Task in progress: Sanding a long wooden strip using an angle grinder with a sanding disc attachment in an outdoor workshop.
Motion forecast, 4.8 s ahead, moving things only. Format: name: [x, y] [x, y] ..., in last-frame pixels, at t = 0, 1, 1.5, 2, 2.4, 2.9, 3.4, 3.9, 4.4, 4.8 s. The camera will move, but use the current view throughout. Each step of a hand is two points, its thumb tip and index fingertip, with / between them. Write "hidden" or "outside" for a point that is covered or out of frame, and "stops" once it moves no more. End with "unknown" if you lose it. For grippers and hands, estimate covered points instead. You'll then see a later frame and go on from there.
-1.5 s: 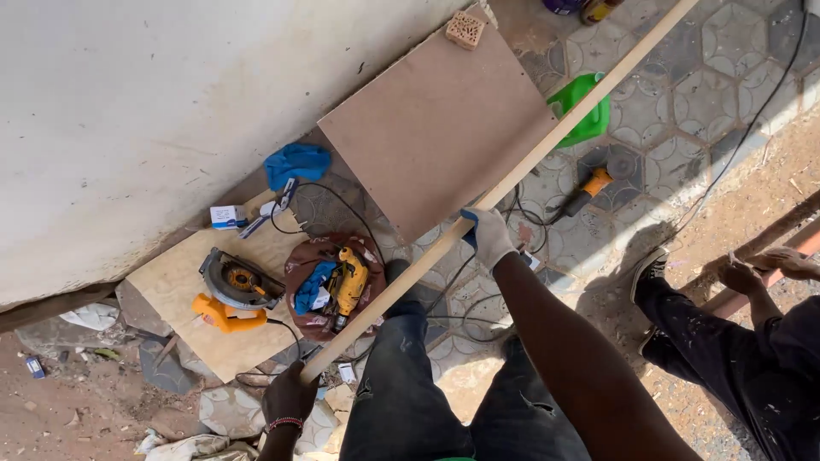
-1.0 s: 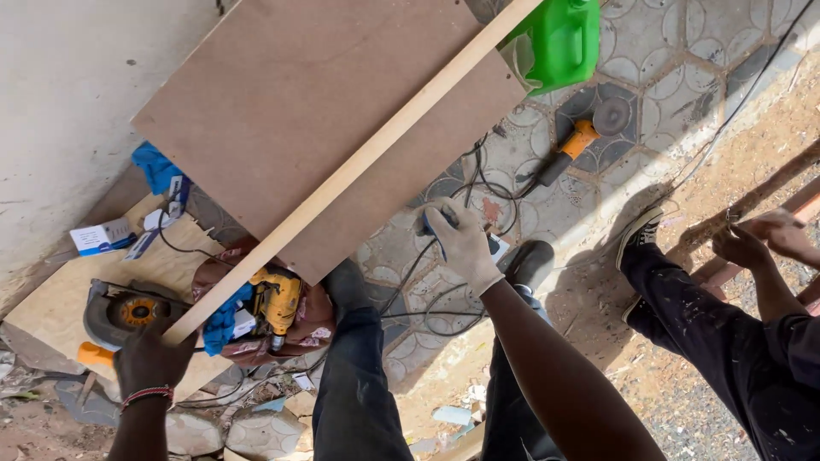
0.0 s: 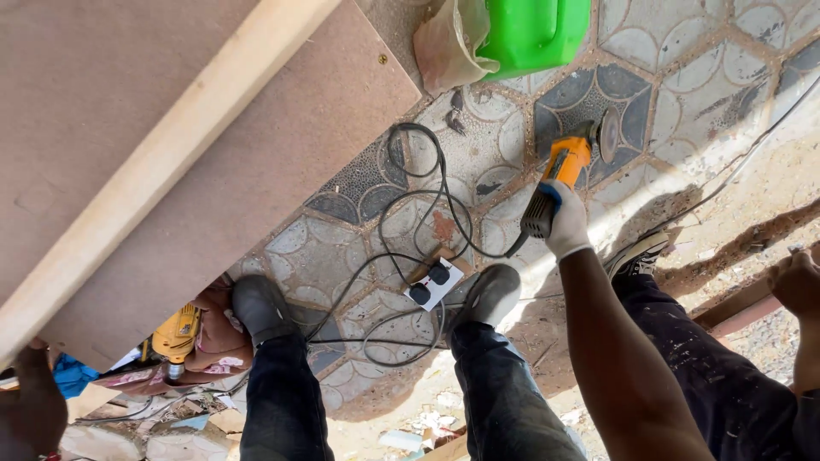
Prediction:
long pale wooden strip: [237, 74] [319, 66] [287, 125] [174, 197] [158, 126] [261, 101] [287, 79] [193, 66] [270, 60] [296, 76]
orange and grey angle grinder: [565, 168] [480, 423] outside outside outside outside outside [148, 310] outside [187, 170]
left hand: [34, 338]/[30, 404] outside [55, 421]/outside [5, 422]/[8, 406] [36, 326]/[59, 305] [104, 297]/[92, 294] [90, 295]/[97, 296] outside/[2, 317] outside outside
right hand: [549, 184]/[540, 183] [488, 413]/[504, 375] outside/[388, 458] outside outside outside outside [101, 280]/[197, 274] outside/[110, 311] [152, 133]/[263, 140]

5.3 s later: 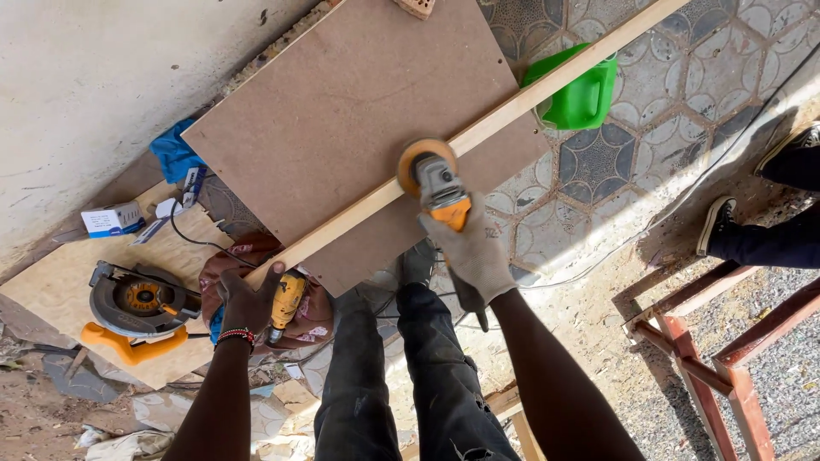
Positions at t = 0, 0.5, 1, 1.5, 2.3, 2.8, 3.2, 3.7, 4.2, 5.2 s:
long pale wooden strip: [483, 128] [475, 133] [480, 129] [484, 126] [482, 130] [480, 121] [475, 128] [468, 130] [474, 129] [466, 134]
orange and grey angle grinder: [450, 219] [517, 171] [515, 169] [471, 202] [510, 172] [326, 292] [374, 263] [312, 305] [413, 252] [507, 174]
left hand: [280, 264]/[244, 277] [279, 262]/[245, 277] [280, 264]/[244, 279] [281, 265]/[244, 280] [280, 259]/[247, 274] [272, 274]/[226, 250] [257, 259]/[226, 240] [257, 258]/[224, 238] [276, 262]/[240, 231] [236, 246]/[238, 253]
right hand: [417, 213]/[448, 207] [490, 164]/[516, 150] [480, 158]/[504, 150] [440, 204]/[471, 193] [479, 160]/[515, 150] [292, 300]/[332, 283] [338, 263]/[377, 252] [280, 312]/[318, 290] [377, 245]/[416, 231] [481, 154]/[505, 156]

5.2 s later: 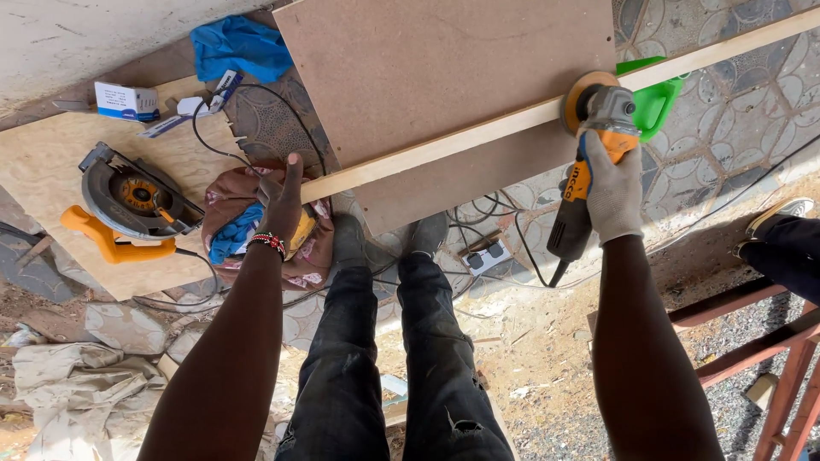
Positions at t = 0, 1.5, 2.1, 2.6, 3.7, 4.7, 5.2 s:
long pale wooden strip: [557, 108] [553, 115] [534, 110] [547, 107] [568, 99] [545, 113] [549, 107]
orange and grey angle grinder: [597, 154] [438, 218] [496, 252] [591, 161] [393, 232] [567, 165] [410, 227]
left hand: [298, 156]/[282, 171] [271, 160]/[259, 178] [300, 207]/[287, 196] [273, 176]/[282, 190] [268, 191]/[295, 197] [259, 193]/[283, 203] [264, 193]/[287, 201]
right hand: [582, 125]/[596, 137] [409, 217]/[439, 207] [474, 247]/[496, 235] [571, 148]/[591, 148] [367, 237]/[402, 233] [539, 155]/[564, 146] [385, 231]/[416, 225]

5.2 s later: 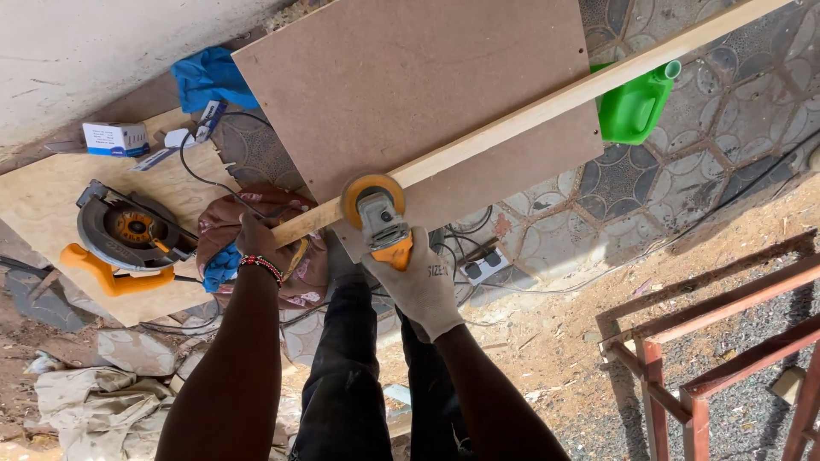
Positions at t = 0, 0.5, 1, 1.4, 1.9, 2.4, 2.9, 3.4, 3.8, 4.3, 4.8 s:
long pale wooden strip: [536, 113] [537, 112] [533, 116] [533, 114] [517, 123] [504, 127] [487, 127] [500, 108] [524, 106] [538, 96] [533, 99]
orange and grey angle grinder: [391, 251] [604, 138] [392, 248] [588, 156] [537, 189] [430, 286] [515, 268] [593, 211] [613, 185] [648, 113] [366, 239]
left hand: [250, 218]/[274, 224] [251, 220]/[271, 227] [246, 225]/[267, 226] [247, 224]/[273, 225] [247, 220]/[274, 224] [254, 195]/[285, 227] [256, 186]/[269, 224] [237, 147]/[231, 198] [243, 170]/[254, 207] [232, 156]/[253, 209] [196, 174]/[239, 192]
right hand: [364, 258]/[397, 248] [584, 110]/[603, 121] [364, 256]/[400, 243] [566, 136]/[582, 142] [513, 180]/[535, 174] [401, 286]/[429, 270] [497, 265]/[516, 252] [577, 201]/[595, 185] [600, 173]/[608, 172] [636, 88]/[642, 97] [339, 250]/[378, 238]

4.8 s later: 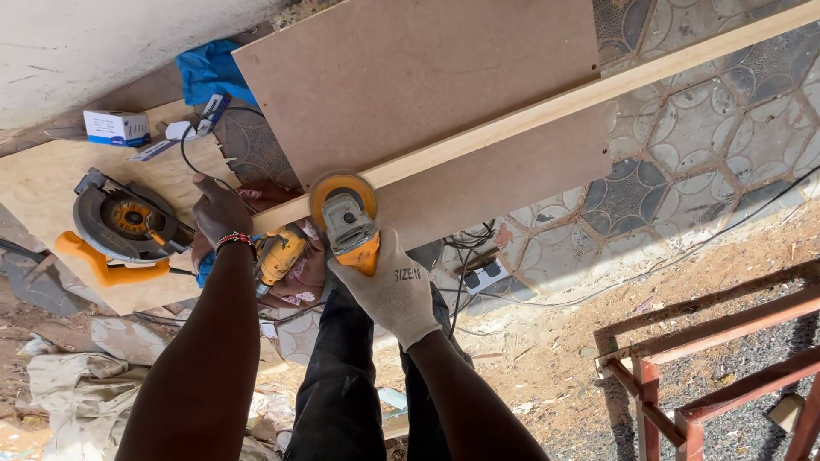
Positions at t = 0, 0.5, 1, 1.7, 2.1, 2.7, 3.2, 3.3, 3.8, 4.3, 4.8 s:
long pale wooden strip: [538, 115] [527, 116] [514, 125] [515, 124] [550, 113] [559, 119] [543, 127] [545, 126] [555, 129] [545, 133] [560, 129]
orange and grey angle grinder: [359, 254] [481, 214] [311, 285] [331, 269] [551, 180] [490, 205] [461, 224] [536, 196] [649, 152] [568, 184] [616, 171]
left hand: [192, 175]/[236, 194] [196, 182]/[249, 200] [202, 186]/[254, 194] [185, 187]/[239, 197] [188, 199]/[213, 200] [190, 200]/[202, 204] [210, 203]/[175, 200] [208, 211]/[181, 203] [207, 223]/[178, 205] [211, 227]/[184, 212] [211, 223]/[169, 206]
right hand: [330, 264]/[372, 252] [449, 197]/[476, 200] [276, 288]/[323, 270] [295, 274]/[339, 257] [532, 152]/[551, 161] [463, 195]/[490, 188] [431, 216]/[463, 214] [514, 186]/[535, 181] [638, 132]/[646, 141] [544, 178]/[566, 166] [604, 155]/[617, 158]

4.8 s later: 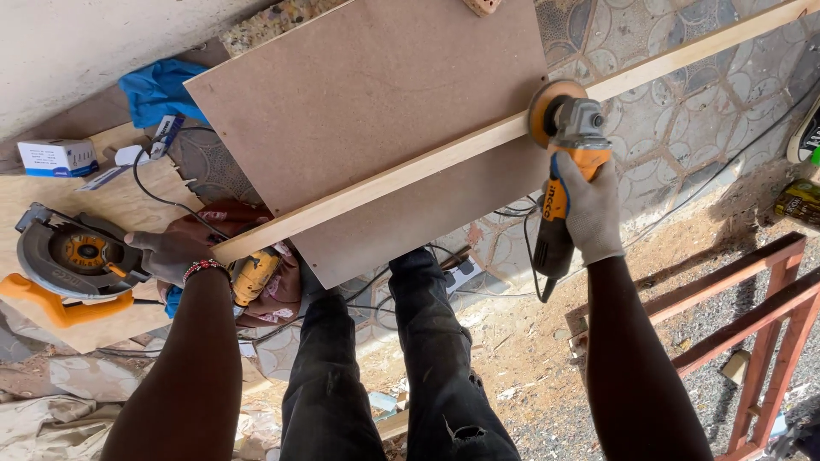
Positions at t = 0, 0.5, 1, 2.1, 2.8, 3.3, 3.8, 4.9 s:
orange and grey angle grinder: [571, 170] [315, 276] [486, 211] [325, 281] [473, 294] [476, 262] [480, 227] [497, 201]
left hand: [173, 247]/[124, 233] [192, 213]/[145, 218] [188, 222]/[151, 222] [200, 216]/[182, 223] [215, 190]/[237, 233] [155, 186]/[212, 232] [147, 189]/[154, 207] [111, 215]/[162, 227]
right hand: [560, 156]/[572, 158] [280, 282]/[322, 268] [457, 199]/[481, 196] [291, 292]/[334, 277] [468, 287]/[472, 274] [462, 253]/[473, 234] [457, 230]/[482, 213] [474, 196]/[494, 183]

